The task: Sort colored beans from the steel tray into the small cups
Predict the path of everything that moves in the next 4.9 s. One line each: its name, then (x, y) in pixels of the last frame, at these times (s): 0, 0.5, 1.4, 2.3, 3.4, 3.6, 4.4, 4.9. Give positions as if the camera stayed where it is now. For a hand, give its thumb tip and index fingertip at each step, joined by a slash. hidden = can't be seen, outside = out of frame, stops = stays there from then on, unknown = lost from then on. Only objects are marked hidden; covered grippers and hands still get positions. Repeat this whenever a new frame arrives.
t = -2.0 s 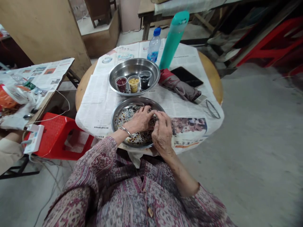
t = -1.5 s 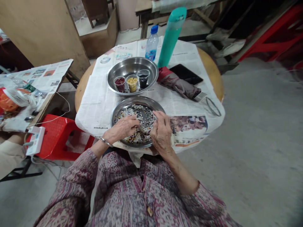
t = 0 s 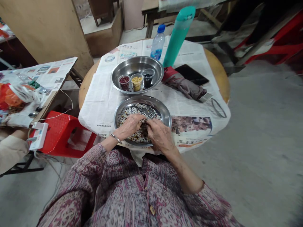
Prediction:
left hand: (138, 122)/(146, 119) (138, 118)/(138, 111) (138, 125)/(142, 127) (133, 133)/(131, 123) (140, 124)/(146, 122) (135, 115)/(142, 114) (133, 130)/(134, 130) (131, 131)/(132, 133)
right hand: (150, 126)/(145, 125) (155, 123)/(147, 117) (154, 124)/(147, 119) (155, 123)/(148, 117) (156, 123)/(149, 115) (156, 123)/(149, 116) (142, 129)/(135, 129) (145, 119)/(142, 118)

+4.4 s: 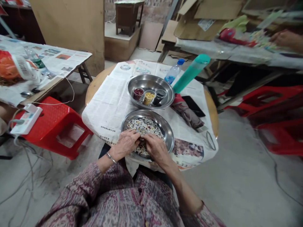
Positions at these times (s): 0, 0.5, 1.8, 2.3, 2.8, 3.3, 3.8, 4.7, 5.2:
yellow bean: hidden hidden hidden hidden (153, 99) (147, 97) (146, 97) hidden hidden
right hand: (147, 141)/(140, 139) (151, 132)/(147, 131) (148, 137)/(141, 135) (147, 136)/(144, 134) (154, 99)/(152, 99) (150, 97)/(147, 97) (148, 97)/(146, 97) (144, 140)/(141, 142) (141, 128)/(138, 125)

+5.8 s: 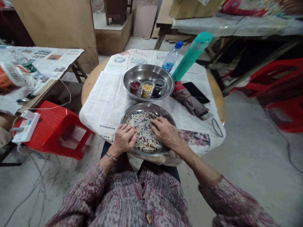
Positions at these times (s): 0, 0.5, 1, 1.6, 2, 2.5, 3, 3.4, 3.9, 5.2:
black bean: hidden hidden hidden (150, 107) (158, 81) (155, 87) hidden hidden hidden hidden
left hand: (137, 133)/(137, 135) (136, 133)/(136, 136) (137, 133)/(135, 138) (138, 134)/(139, 135) (137, 134)/(138, 137) (137, 134)/(137, 137) (137, 134)/(137, 138) (142, 144)/(142, 125) (142, 128)/(146, 128) (147, 138)/(147, 124)
right hand: (152, 126)/(149, 122) (143, 141)/(140, 141) (146, 133)/(142, 131) (151, 109)/(148, 109) (160, 82)/(158, 82) (156, 87)/(155, 86) (160, 86)/(157, 88) (145, 131)/(142, 132) (152, 129)/(146, 127) (149, 122)/(144, 121)

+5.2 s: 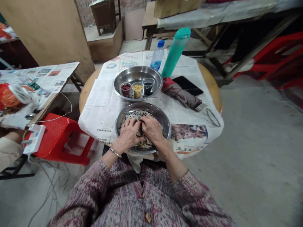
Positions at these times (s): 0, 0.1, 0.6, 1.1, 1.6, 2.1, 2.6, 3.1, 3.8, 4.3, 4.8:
left hand: (143, 137)/(141, 124) (141, 131)/(142, 125) (133, 122)/(137, 116) (140, 133)/(145, 134) (154, 142)/(156, 132) (138, 125)/(140, 121) (134, 126)/(140, 125) (139, 126)/(140, 115) (138, 127)/(139, 119) (130, 126)/(138, 120) (136, 130)/(136, 125)
right hand: (143, 122)/(138, 121) (145, 121)/(140, 120) (141, 122)/(139, 119) (150, 121)/(142, 115) (149, 116)/(143, 115) (145, 119)/(142, 115) (144, 121)/(139, 119) (145, 121)/(141, 117) (141, 122)/(139, 119) stops

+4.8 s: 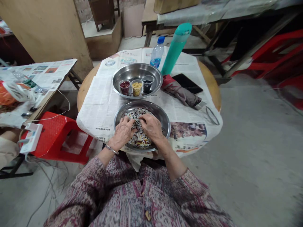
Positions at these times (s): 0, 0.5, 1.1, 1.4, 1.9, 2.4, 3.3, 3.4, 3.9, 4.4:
left hand: (134, 129)/(135, 124) (146, 140)/(147, 136) (136, 141)/(136, 130) (139, 130)/(143, 127) (145, 127)/(145, 118) (148, 143)/(149, 135) (143, 138)/(147, 134) (145, 134)/(151, 133) (151, 135)/(151, 123) (154, 132)/(158, 127)
right hand: (141, 120)/(137, 119) (149, 114)/(142, 112) (146, 119)/(140, 117) (148, 118)/(141, 115) (152, 114)/(145, 110) stops

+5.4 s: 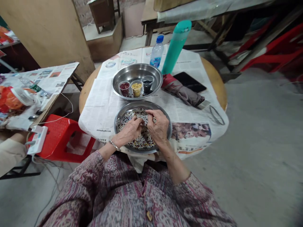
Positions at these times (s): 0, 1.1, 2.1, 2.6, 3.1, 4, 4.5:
left hand: (139, 127)/(144, 125) (141, 135)/(140, 130) (143, 126)/(147, 120) (143, 142)/(144, 134) (143, 133)/(147, 128) (142, 124)/(148, 121) (153, 139)/(157, 131)

